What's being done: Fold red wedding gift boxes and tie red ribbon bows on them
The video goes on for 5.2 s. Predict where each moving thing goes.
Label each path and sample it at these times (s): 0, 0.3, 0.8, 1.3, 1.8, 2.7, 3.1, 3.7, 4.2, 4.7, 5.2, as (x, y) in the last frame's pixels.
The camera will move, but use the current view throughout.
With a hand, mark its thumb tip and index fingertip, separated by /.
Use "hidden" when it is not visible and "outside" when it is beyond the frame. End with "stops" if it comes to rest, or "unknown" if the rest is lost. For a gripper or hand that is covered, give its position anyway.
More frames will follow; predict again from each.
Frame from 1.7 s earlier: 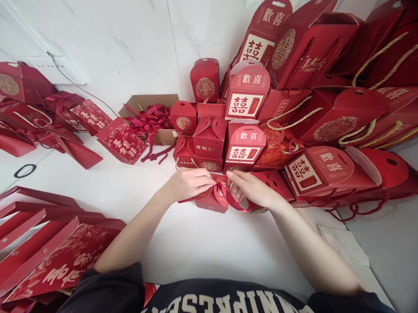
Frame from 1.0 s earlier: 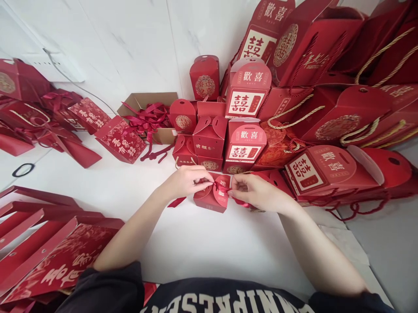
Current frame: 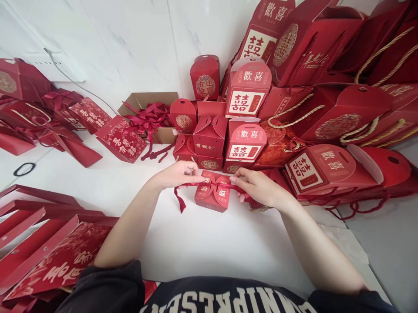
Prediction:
small red gift box: (213, 192) (211, 193) (209, 193) (208, 193) (208, 195) (208, 195) (208, 196) (207, 198) (206, 200) stops
red satin ribbon: (214, 185) (212, 186) (209, 188) (209, 188) (211, 189) (209, 189) (208, 189) (205, 191) (210, 190) stops
left hand: (206, 181)/(194, 181) (205, 188)/(193, 192) (195, 192)/(189, 196) (204, 190)/(187, 189) (207, 193)/(189, 187) (199, 191)/(196, 192) (193, 194)/(190, 194) (191, 201)/(190, 200) (206, 195)/(204, 198) (210, 193)/(210, 192) (211, 195)/(210, 192)
right hand: (230, 179)/(236, 186) (223, 183)/(236, 193) (226, 185)/(236, 193) (222, 180)/(223, 181) (219, 187)/(220, 184) (221, 186)/(233, 195) (223, 187)/(232, 198) (223, 189)/(231, 198) (222, 189)/(230, 198) (222, 187)/(229, 196) (215, 190)/(206, 187)

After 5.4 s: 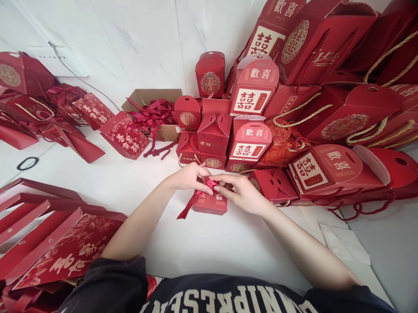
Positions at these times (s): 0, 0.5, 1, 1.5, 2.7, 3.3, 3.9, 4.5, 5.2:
left hand: (213, 192)/(211, 191) (215, 187)/(208, 181) (213, 185)/(206, 183) (212, 191)/(206, 182) (206, 188)/(211, 185) (205, 186)/(210, 181) (207, 187)/(203, 188) (193, 190)/(193, 192) (190, 193)/(200, 196)
right hand: (216, 188)/(207, 182) (219, 178)/(218, 182) (212, 188)/(213, 185) (219, 188)/(210, 193) (218, 192)/(215, 190) (214, 187)/(210, 185) (215, 187)/(214, 188) (229, 188)/(231, 190) (222, 188)/(220, 185)

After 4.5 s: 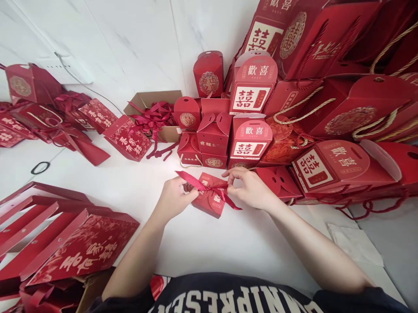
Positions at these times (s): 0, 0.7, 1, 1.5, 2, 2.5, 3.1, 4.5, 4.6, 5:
red satin ribbon: (210, 189) (211, 192) (211, 191) (210, 191) (209, 192) (210, 191) (211, 194) (202, 199) (202, 200) (206, 196)
left hand: (194, 190)/(194, 192) (191, 193)/(201, 196) (190, 193)/(203, 197) (194, 192)/(205, 189) (197, 188)/(204, 185) (202, 191)/(204, 188) (205, 189)/(202, 199) (203, 184)/(197, 199) stops
right hand: (230, 188)/(232, 189) (223, 188)/(220, 185) (223, 188)/(221, 184) (220, 189)/(224, 191) (219, 189)/(224, 193) (217, 184)/(222, 194) (217, 187)/(222, 194) (212, 200)/(217, 197) (212, 202)/(219, 202) (224, 190)/(234, 199)

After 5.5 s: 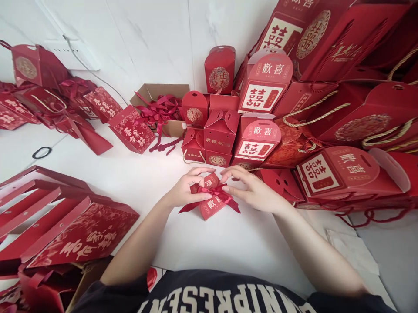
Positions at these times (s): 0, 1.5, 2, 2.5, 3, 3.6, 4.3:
small red gift box: (211, 197) (208, 192) (209, 185) (212, 189) (211, 195) stops
red satin ribbon: (212, 192) (200, 193) (205, 189) (212, 189) (214, 191) (212, 195) (211, 194)
left hand: (211, 196)/(200, 195) (207, 185)/(193, 190) (207, 183)/(195, 192) (207, 180)/(204, 190) (212, 190)/(208, 191) (212, 202)/(205, 197) (211, 201)/(203, 193)
right hand: (226, 187)/(224, 185) (202, 218)/(202, 212) (205, 217)/(193, 205) (195, 219)/(190, 208) (222, 237)/(209, 233) (209, 184)/(215, 191) (218, 187)/(226, 198)

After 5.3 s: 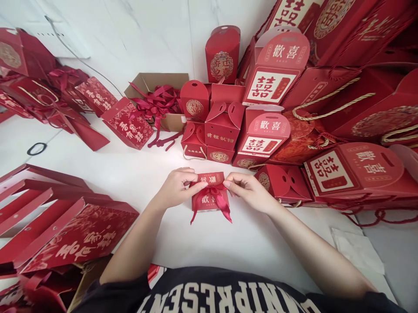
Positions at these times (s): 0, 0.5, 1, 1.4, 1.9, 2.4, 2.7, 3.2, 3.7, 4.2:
left hand: (206, 183)/(187, 191) (208, 183)/(187, 189) (208, 191)/(189, 190) (203, 209)/(192, 194) (204, 201)/(189, 198) (209, 185)/(191, 192) (209, 185)/(190, 191) (214, 188)/(193, 190) (213, 187)/(192, 190) (205, 202)/(200, 175)
right hand: (225, 182)/(230, 188) (224, 217)/(231, 232) (232, 221)/(238, 232) (228, 183)/(230, 185) (225, 199)/(238, 208) (226, 194)/(240, 208) (227, 198)/(242, 211) (245, 206)/(251, 216) (197, 240)/(188, 218) (224, 197)/(220, 189)

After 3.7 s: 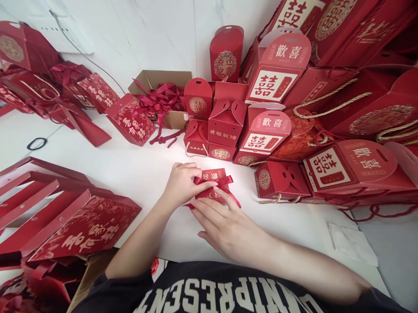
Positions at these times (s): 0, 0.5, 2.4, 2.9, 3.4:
small red gift box: (212, 187) (211, 187) (100, 160) stops
red satin ribbon: (216, 184) (208, 185) (84, 155) stops
red floral gift box with open flaps: (78, 224) (78, 224) (78, 224) (143, 203) (208, 174)
left hand: (215, 182)/(195, 185) (208, 195)/(203, 170) unknown
right hand: (201, 231)/(191, 210) (227, 189)/(223, 182) (212, 211)/(216, 214) (220, 197)/(223, 200) (272, 149)/(268, 156)

